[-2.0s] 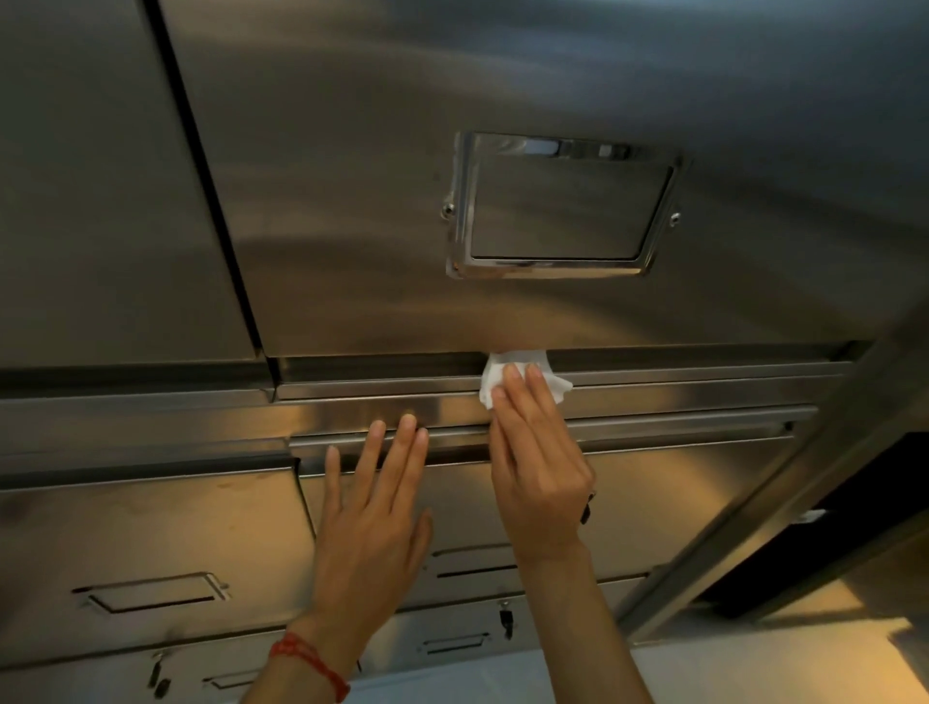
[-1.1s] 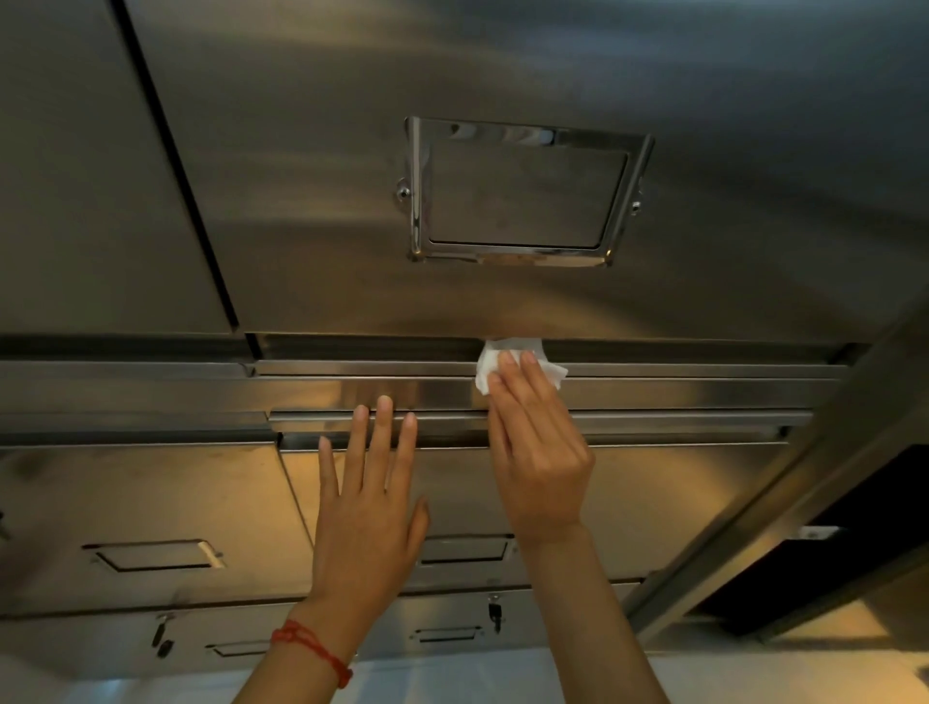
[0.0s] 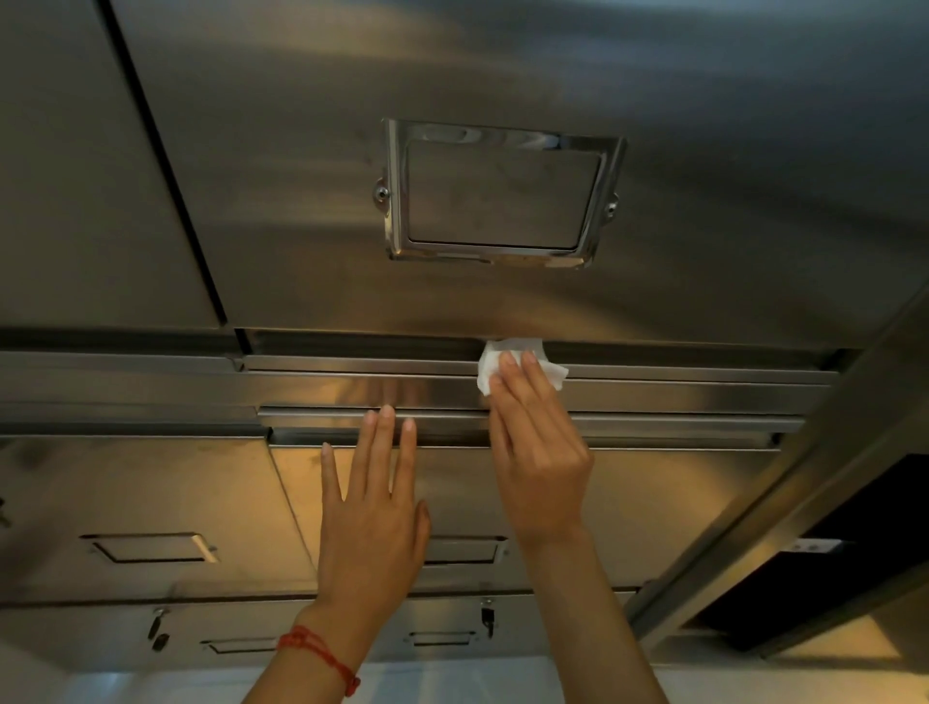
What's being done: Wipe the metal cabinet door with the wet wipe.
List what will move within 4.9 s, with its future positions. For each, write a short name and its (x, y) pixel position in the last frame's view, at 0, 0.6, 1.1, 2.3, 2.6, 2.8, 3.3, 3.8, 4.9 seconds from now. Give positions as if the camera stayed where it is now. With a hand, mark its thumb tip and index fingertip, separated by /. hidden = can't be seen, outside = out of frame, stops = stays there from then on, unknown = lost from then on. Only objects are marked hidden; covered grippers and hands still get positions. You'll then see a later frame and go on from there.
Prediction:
white wet wipe: (520, 366) (524, 365) (539, 366) (553, 367) (553, 366) (587, 368) (602, 368) stops
left hand: (414, 510)/(397, 429) (411, 517)/(396, 428) (412, 516)/(397, 430) (418, 515)/(399, 428) (420, 513)/(400, 427) (421, 512)/(401, 426) (458, 525)/(445, 436) (472, 543)/(461, 459) (494, 508)/(483, 441)
right hand: (491, 399)/(498, 370) (495, 397)/(501, 370) (508, 394)/(518, 367) (528, 401)/(534, 371) (521, 403)/(527, 371) (550, 407)/(563, 374) (573, 404)/(581, 373) stops

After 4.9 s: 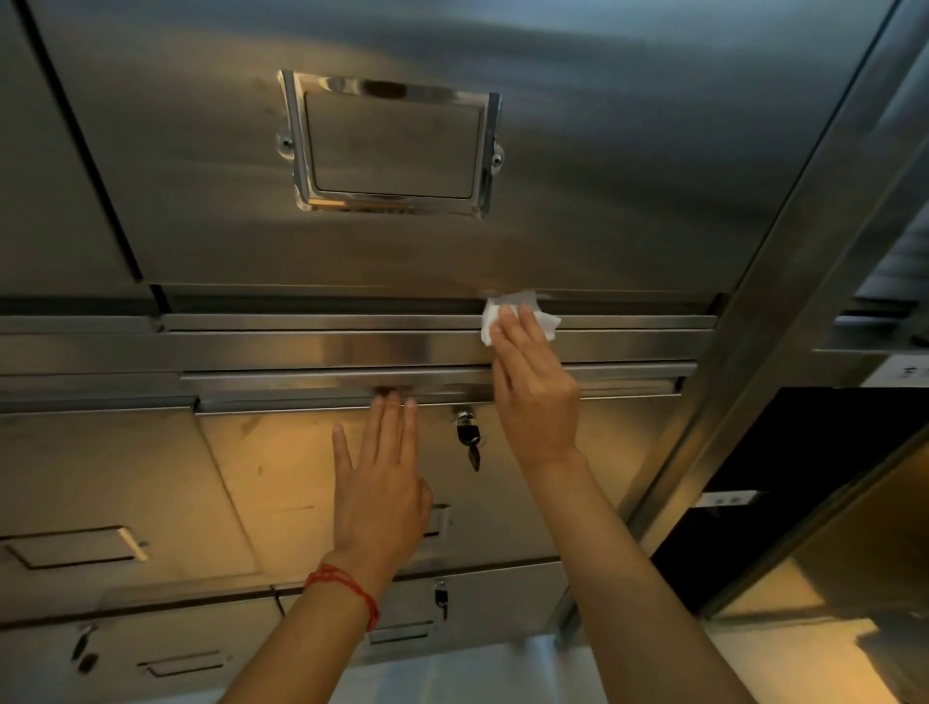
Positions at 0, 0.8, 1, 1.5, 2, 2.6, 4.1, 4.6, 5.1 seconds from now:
white wet wipe: (518, 318) (555, 317) (570, 317) (585, 318) (579, 317) (579, 318) (629, 317) (621, 318) (631, 317)
left hand: (428, 464)/(410, 394) (403, 501)/(397, 416) (399, 505)/(395, 418) (399, 502)/(394, 419) (423, 480)/(398, 416) (433, 463)/(399, 417) stops
right hand: (497, 357)/(498, 326) (531, 350)/(537, 325) (552, 349)/(556, 324) (560, 350)/(566, 324) (555, 347)/(561, 322) (564, 349)/(567, 322) (612, 347)/(614, 324) (603, 345)/(604, 323) (611, 346)/(611, 324)

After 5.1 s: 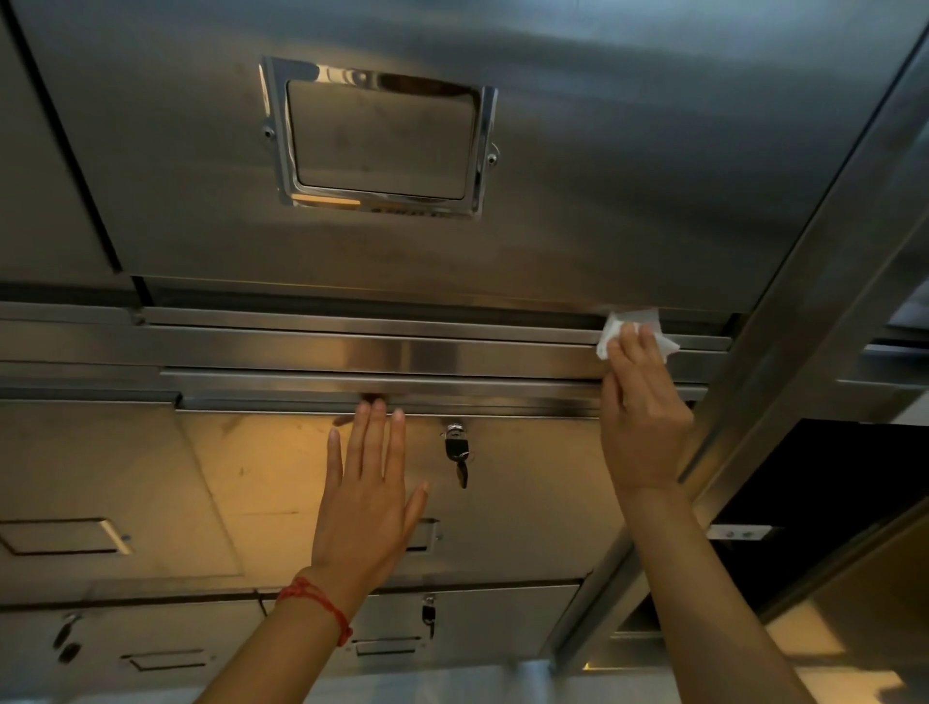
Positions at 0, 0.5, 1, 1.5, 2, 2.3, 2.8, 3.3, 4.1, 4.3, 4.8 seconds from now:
white wet wipe: (636, 334) (621, 333) (608, 333) (620, 333) (672, 337) (645, 334) (664, 336) (698, 337) (580, 333) (542, 330) (431, 324)
right hand: (614, 364)/(614, 340) (601, 363)/(602, 340) (586, 366)/(589, 339) (601, 364)/(604, 340) (650, 368)/(655, 342) (626, 363)/(626, 339) (651, 365)/(651, 342) (681, 363)/(681, 342) (556, 361)/(559, 337) (519, 357)/(522, 334) (402, 355)/(408, 330)

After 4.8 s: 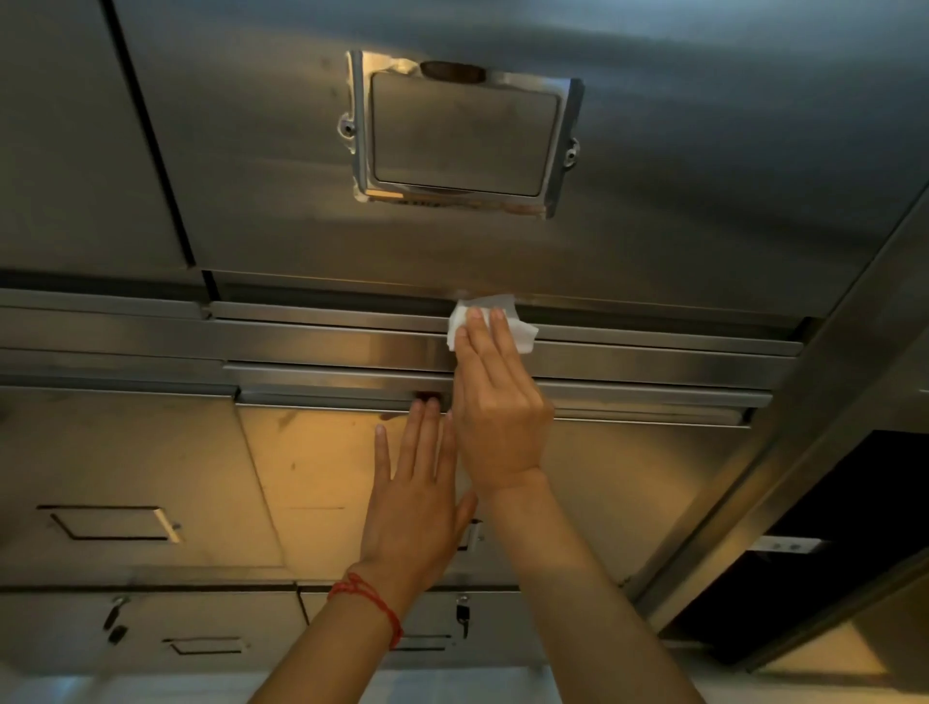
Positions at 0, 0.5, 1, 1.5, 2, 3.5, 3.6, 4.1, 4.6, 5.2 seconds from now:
white wet wipe: (489, 324) (468, 323) (491, 324) (443, 321) (404, 318) (314, 311) (310, 311) (293, 311) (294, 312) (396, 317)
left hand: (479, 479)/(448, 412) (466, 482)/(442, 426) (391, 464)/(361, 407) (340, 461)/(311, 419) (334, 470)/(310, 421) (337, 466)/(310, 409) (339, 479)/(308, 413) (335, 465)/(304, 408) (336, 478)/(304, 408) (339, 476)/(307, 411)
right hand: (460, 354)/(466, 329) (446, 364)/(449, 330) (462, 365)/(469, 332) (412, 366)/(416, 330) (379, 367)/(379, 327) (307, 351)/(291, 318) (300, 352)/(282, 316) (290, 346)/(274, 318) (295, 356)/(271, 320) (388, 351)/(373, 323)

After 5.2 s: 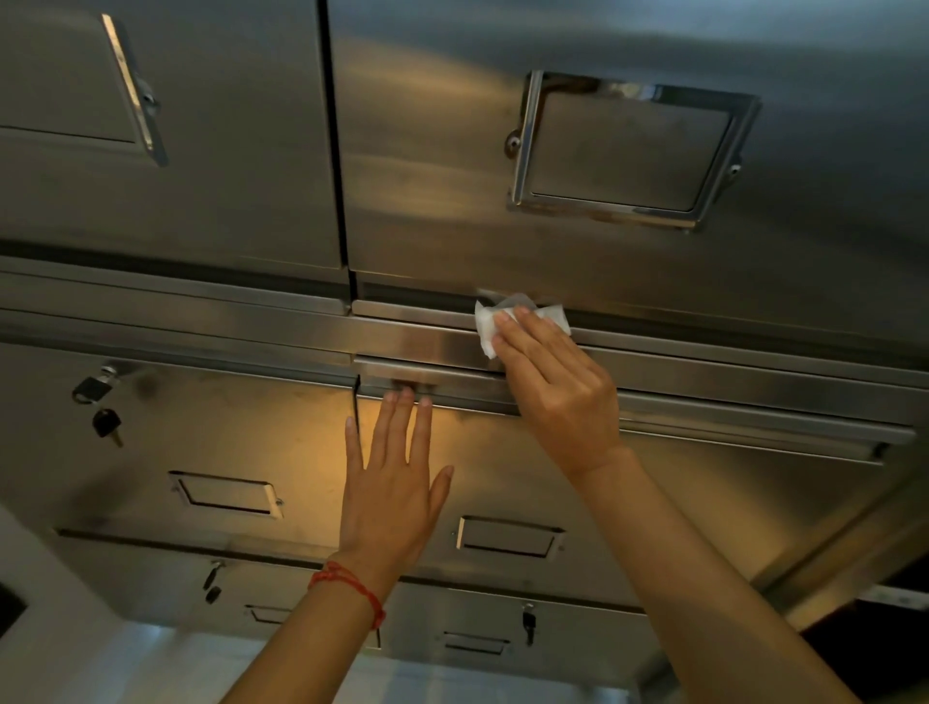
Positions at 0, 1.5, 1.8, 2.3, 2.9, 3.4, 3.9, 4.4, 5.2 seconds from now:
white wet wipe: (520, 324) (536, 398) (492, 401) (444, 384) (409, 368) (409, 368) (386, 363) stops
left hand: (443, 472)/(418, 407) (416, 473)/(385, 435) (407, 476)/(381, 427) (383, 456)/(363, 394) (377, 467)/(365, 397) (370, 461)/(360, 394) stops
right hand: (508, 356)/(498, 329) (517, 429)/(523, 403) (475, 434)/(480, 407) (426, 410)/(431, 391) (392, 389)/(393, 370) (392, 388)/(388, 369) (373, 384)/(369, 365) (378, 388)/(373, 367) (370, 387)/(366, 367)

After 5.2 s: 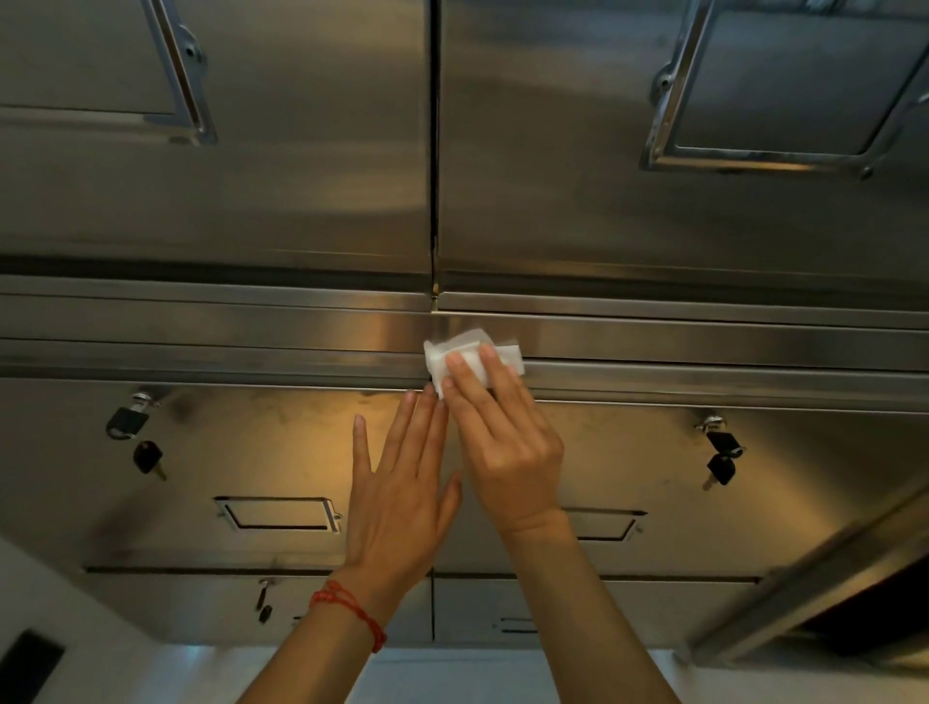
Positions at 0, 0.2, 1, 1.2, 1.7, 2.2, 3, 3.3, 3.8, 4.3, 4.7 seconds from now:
white wet wipe: (472, 361) (515, 365) (613, 369) (637, 371) (681, 372) (683, 372) (688, 372) (657, 372) (690, 374) (714, 374) (719, 374)
left hand: (459, 464)/(436, 395) (458, 465)/(437, 395) (523, 469)/(503, 396) (545, 467)/(524, 395) (582, 470)/(555, 405) (584, 466)/(559, 401) stops
right hand: (457, 388)/(449, 367) (502, 390)/(496, 368) (591, 398)/(596, 372) (615, 398)/(620, 373) (656, 400)/(658, 378) (661, 399)/(658, 379) (666, 403)/(669, 379) (642, 401)/(641, 378) (667, 401)/(672, 380) (689, 404)/(692, 381) (691, 404)/(699, 380)

